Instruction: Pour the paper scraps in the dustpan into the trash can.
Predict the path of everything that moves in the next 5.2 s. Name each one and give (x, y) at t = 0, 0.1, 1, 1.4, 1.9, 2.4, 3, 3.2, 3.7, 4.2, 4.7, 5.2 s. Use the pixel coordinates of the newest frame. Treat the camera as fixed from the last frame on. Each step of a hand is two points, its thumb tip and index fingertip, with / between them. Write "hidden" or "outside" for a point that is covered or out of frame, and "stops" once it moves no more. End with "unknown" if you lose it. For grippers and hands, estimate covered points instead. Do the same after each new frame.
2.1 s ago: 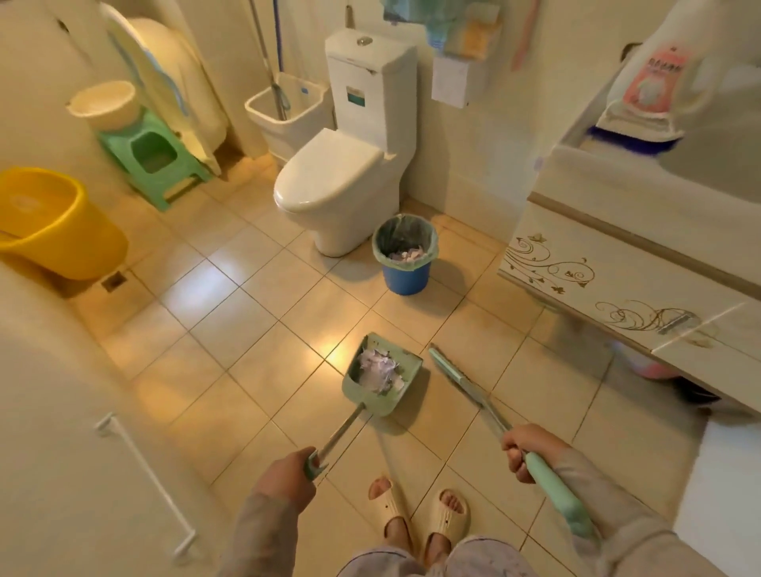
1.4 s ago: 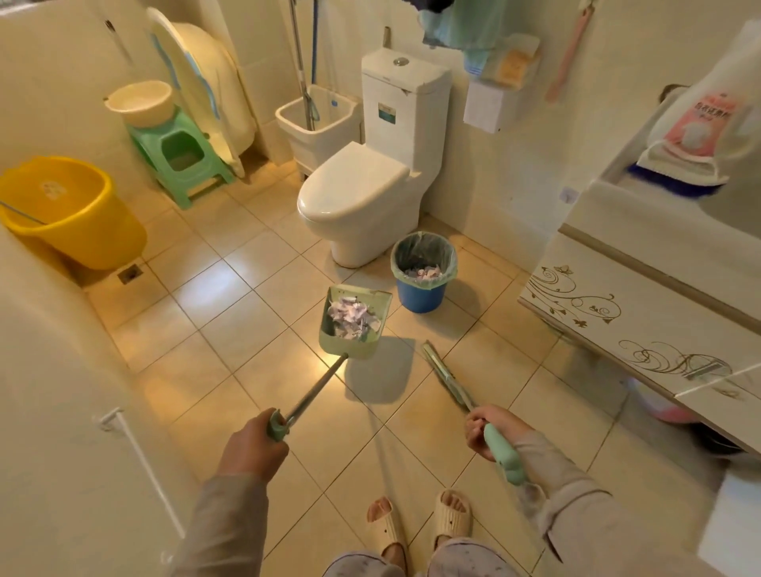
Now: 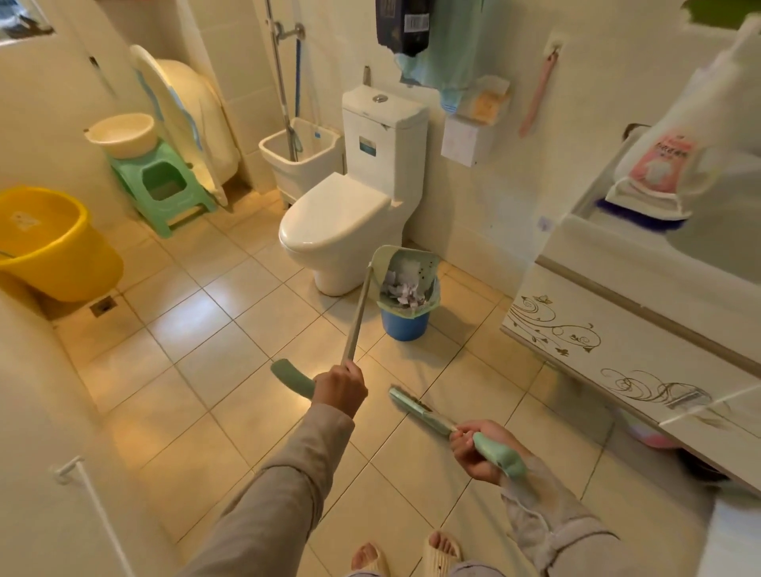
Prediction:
green long-handled dustpan: (398, 271) (401, 272) (398, 259) (404, 266) (408, 252) (404, 267) (403, 272) (399, 274) (390, 259) (397, 271) (334, 304) (307, 464)
green broom with metal shaft: (440, 424) (441, 423) (439, 418) (441, 418) (441, 421) (440, 423) (440, 426) (439, 427) (434, 428) (438, 428) (426, 427) (418, 431)
bunch of white paper scraps: (405, 292) (409, 291) (399, 280) (405, 286) (401, 276) (401, 289) (403, 302) stops
left hand: (353, 373)/(342, 349) (364, 372)/(350, 345) (348, 332)/(339, 312) (346, 343)/(345, 324) (344, 309)/(349, 294) (345, 324)/(346, 310) (341, 329)/(350, 320) (330, 333)/(343, 323) (320, 319)/(331, 307) (323, 323)/(338, 308) (262, 345)/(261, 340) (252, 466)/(245, 452)
right hand: (451, 432)/(459, 431) (451, 432)/(459, 431) (451, 430)/(460, 429) (455, 436)/(464, 434) (454, 437)/(464, 437) (453, 445)/(465, 447) (453, 454)/(463, 450) (452, 452)/(463, 453) (449, 455)/(458, 456) (452, 457)/(461, 454) (436, 448)/(442, 446) (421, 454)/(429, 454)

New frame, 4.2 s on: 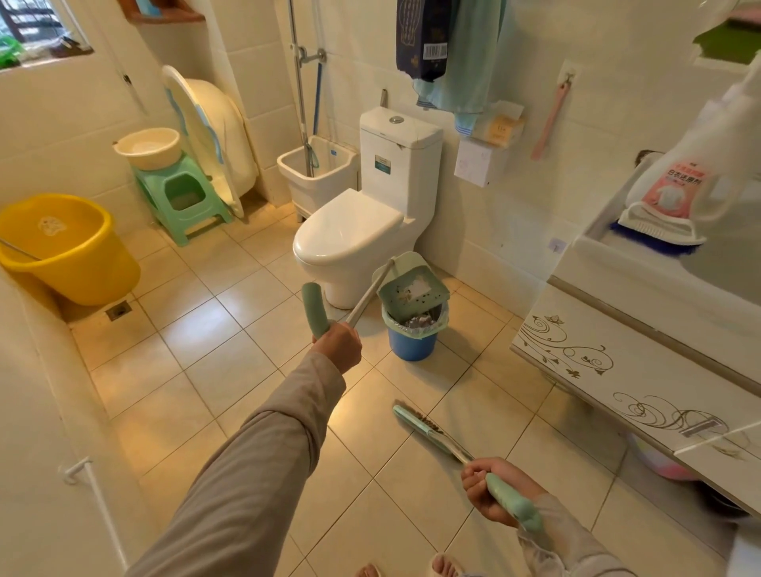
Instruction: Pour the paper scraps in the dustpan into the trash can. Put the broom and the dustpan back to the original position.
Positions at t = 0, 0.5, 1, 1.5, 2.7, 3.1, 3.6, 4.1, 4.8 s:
green long-handled dustpan: (413, 285) (350, 315) (317, 474) (315, 486) (188, 449) (150, 373) (127, 305) (111, 238) (146, 157)
green broom with metal shaft: (448, 444) (437, 441) (429, 446) (427, 441) (304, 389) (308, 354) (232, 270) (190, 215) (206, 178)
left hand: (338, 333)/(353, 319) (279, 353)/(278, 349) (264, 474)/(257, 459) (272, 516)/(263, 514) (115, 509)/(107, 520) (82, 411)/(74, 420) (68, 331)/(64, 340) (68, 249)/(59, 256) (116, 157)/(115, 161)
right hand: (462, 474)/(472, 471) (446, 464)/(453, 462) (431, 469)/(439, 470) (439, 456)/(439, 466) (324, 404)/(318, 397) (324, 365)/(317, 357) (249, 278)/(243, 270) (201, 223)/(196, 213) (212, 186)/(208, 176)

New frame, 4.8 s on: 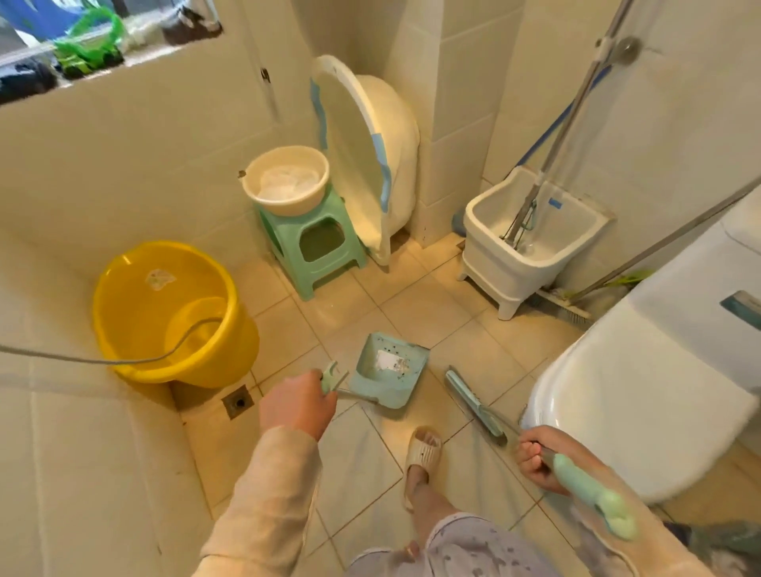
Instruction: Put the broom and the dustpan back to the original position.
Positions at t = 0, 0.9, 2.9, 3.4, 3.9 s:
green long-handled dustpan: (388, 371) (450, 235) (583, 195) (598, 189) (614, 182)
green broom with metal shaft: (505, 422) (508, 263) (618, 165) (671, 147) (702, 132)
left hand: (335, 379)/(326, 377) (427, 205)/(423, 206) (651, 162)/(654, 172) unknown
right hand: (518, 446)/(525, 439) (509, 283)/(514, 272) (605, 175)/(621, 167) (694, 148)/(707, 122) (716, 130)/(727, 99)

